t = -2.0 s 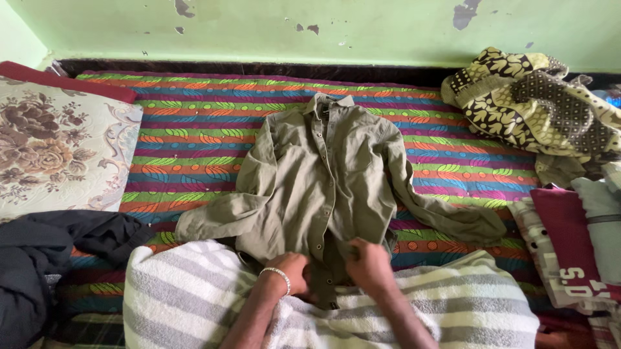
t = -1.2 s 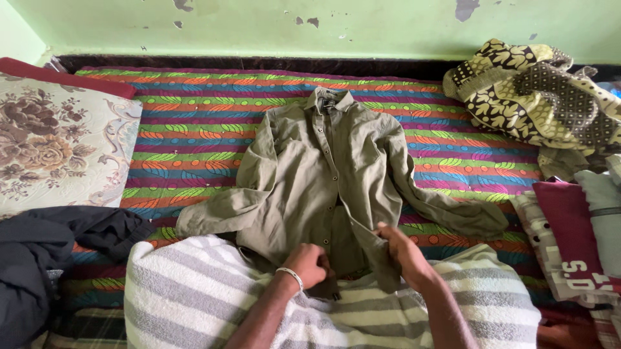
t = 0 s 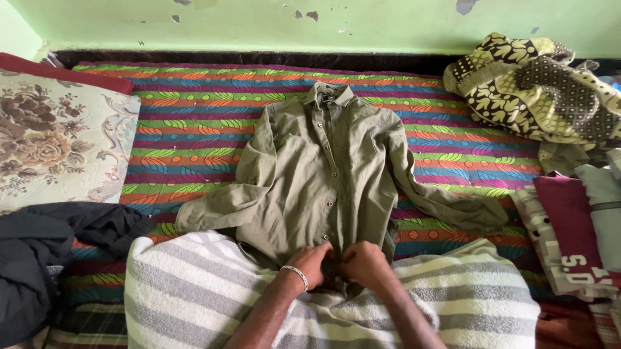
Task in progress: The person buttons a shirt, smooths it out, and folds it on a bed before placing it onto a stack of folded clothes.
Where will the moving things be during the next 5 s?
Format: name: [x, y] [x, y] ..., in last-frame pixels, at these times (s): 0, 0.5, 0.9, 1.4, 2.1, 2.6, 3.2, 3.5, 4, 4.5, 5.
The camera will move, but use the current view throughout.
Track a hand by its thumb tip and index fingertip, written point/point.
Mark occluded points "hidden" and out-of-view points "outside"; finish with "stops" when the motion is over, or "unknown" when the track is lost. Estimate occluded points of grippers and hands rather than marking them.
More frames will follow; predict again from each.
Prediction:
olive green button-up shirt: [327, 183] [327, 184] [326, 184] [326, 184] [327, 184] [327, 184] [327, 184] [325, 184] [328, 187] [325, 182] [327, 170]
left hand: [318, 269]/[331, 249] [323, 267]/[325, 262] [330, 263]/[332, 260] [332, 257]/[333, 253] [331, 258]/[333, 240] [333, 249]/[328, 238] [324, 257]/[325, 244] [320, 251]/[316, 239] [321, 243]/[316, 242] [267, 242]/[274, 235] [271, 212]/[256, 196]
right hand: [339, 265]/[347, 263] [342, 268]/[342, 252] [341, 266]/[342, 243] [340, 261]/[348, 241] [350, 253]/[353, 247] [337, 259]/[347, 252] [332, 270]/[329, 254] [331, 262]/[333, 253] [355, 256]/[357, 246] [374, 251]/[367, 237] [416, 212]/[408, 205]

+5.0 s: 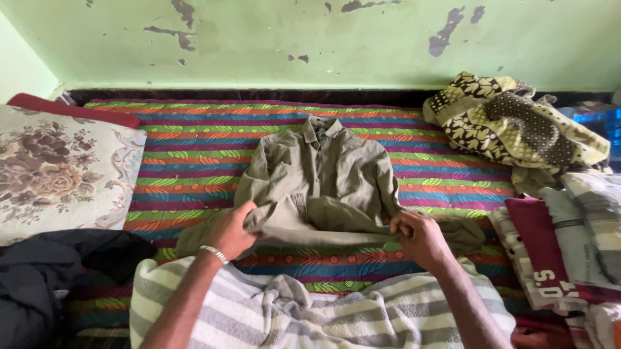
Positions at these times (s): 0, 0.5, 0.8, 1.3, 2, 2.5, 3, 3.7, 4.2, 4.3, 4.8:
olive green button-up shirt: [318, 192] [321, 203] [322, 204] [313, 204] [315, 205] [319, 212] [316, 214] [319, 211] stops
left hand: [267, 232]/[253, 217] [256, 233]/[248, 237] [263, 243]/[255, 223] [219, 214]/[217, 204] [241, 252]/[242, 238] [223, 263]/[225, 267] [308, 309]/[314, 305] [308, 235]/[295, 225] [317, 220]/[302, 213] [314, 238]/[305, 228] [301, 293]/[302, 295]
right hand: [401, 230]/[393, 223] [382, 278]/[382, 275] [372, 289]/[382, 254] [431, 234]/[432, 218] [383, 248]/[378, 226] [403, 300]/[409, 282] [337, 266]/[338, 261] [313, 263]/[328, 262] [326, 259]/[333, 256] [325, 261]/[333, 255] [322, 256]/[328, 254]

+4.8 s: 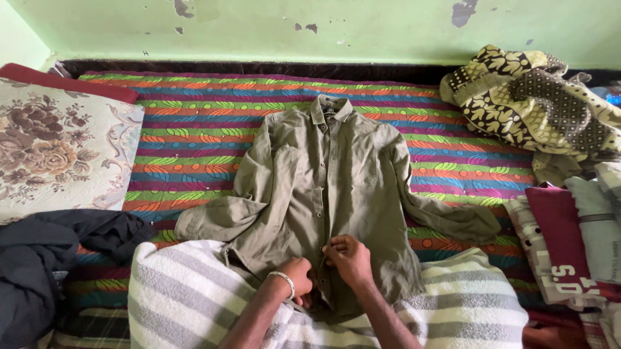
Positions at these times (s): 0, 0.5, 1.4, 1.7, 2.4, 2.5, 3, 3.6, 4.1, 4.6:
left hand: [304, 282]/[304, 283] [320, 247]/[318, 241] [322, 245]/[318, 238] [321, 244]/[317, 234] [317, 238]/[316, 230] [315, 238]/[314, 230] [319, 237]/[316, 229] [316, 238]/[313, 228] [320, 241]/[319, 222] [322, 241]/[313, 217]
right hand: [327, 246]/[333, 243] [330, 249]/[336, 238] [332, 254]/[334, 232] [333, 252]/[334, 234] [331, 241]/[331, 233] [330, 244]/[331, 235] [328, 245]/[333, 233] stops

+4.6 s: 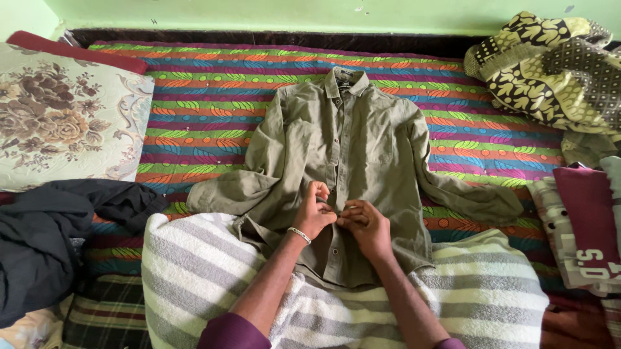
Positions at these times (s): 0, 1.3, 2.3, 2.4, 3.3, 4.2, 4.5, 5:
olive green button-up shirt: [336, 173] [337, 171] [339, 174] [339, 175] [346, 187] stops
left hand: [333, 215]/[325, 191] [332, 216]/[330, 200] [292, 199]/[271, 180] [288, 204]/[265, 181] [351, 263]/[338, 245] [343, 205]/[339, 211] [338, 211]/[339, 206] [342, 207]/[343, 197]
right hand: [342, 221]/[346, 204] [341, 222]/[341, 215] [395, 210]/[412, 189] [400, 207]/[414, 191] [351, 204]/[359, 200] [354, 216]/[358, 204] [350, 213]/[353, 201] [356, 210]/[362, 194]

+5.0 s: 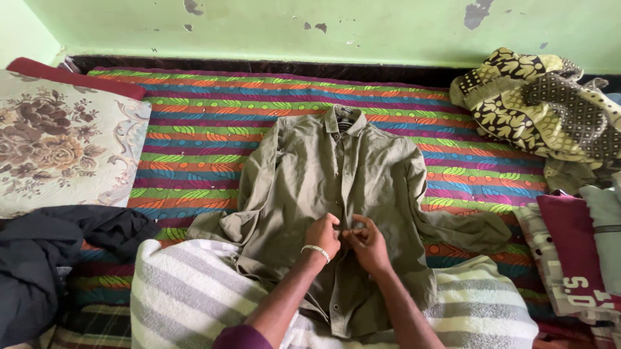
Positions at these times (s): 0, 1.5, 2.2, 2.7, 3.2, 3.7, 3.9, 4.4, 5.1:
olive green button-up shirt: [338, 210] [339, 207] [337, 206] [338, 207] [337, 212] [336, 223] [337, 243] [342, 247] [335, 241]
left hand: [334, 232]/[335, 222] [337, 230]/[334, 219] [328, 230]/[323, 219] [336, 227]/[323, 214] [279, 221]/[257, 204] [257, 227]/[255, 200] [256, 260]/[268, 249] [324, 279]/[328, 282] [327, 279]/[322, 281]
right hand: [347, 234]/[353, 218] [343, 237]/[350, 223] [342, 234]/[341, 226] [342, 234]/[343, 231] [393, 240]/[401, 220] [419, 246]/[414, 230] [423, 281]/[416, 266] [347, 284]/[346, 276] [341, 285]/[348, 263]

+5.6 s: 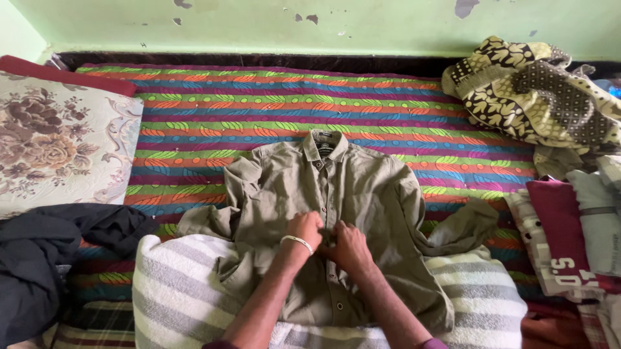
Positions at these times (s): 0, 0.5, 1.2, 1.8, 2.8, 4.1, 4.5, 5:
left hand: [316, 231]/[318, 226] [324, 240]/[325, 232] [330, 236]/[327, 228] [330, 234]/[327, 225] [322, 233]/[313, 221] [320, 218]/[321, 212] [319, 207]/[321, 201] [325, 205]/[325, 201]
right hand: [322, 247]/[335, 236] [339, 244]/[347, 230] [340, 237]/[344, 228] [345, 234]/[347, 224] [332, 239]/[333, 229] [340, 215]/[340, 210] [329, 212]/[340, 200] [337, 199]/[343, 191]

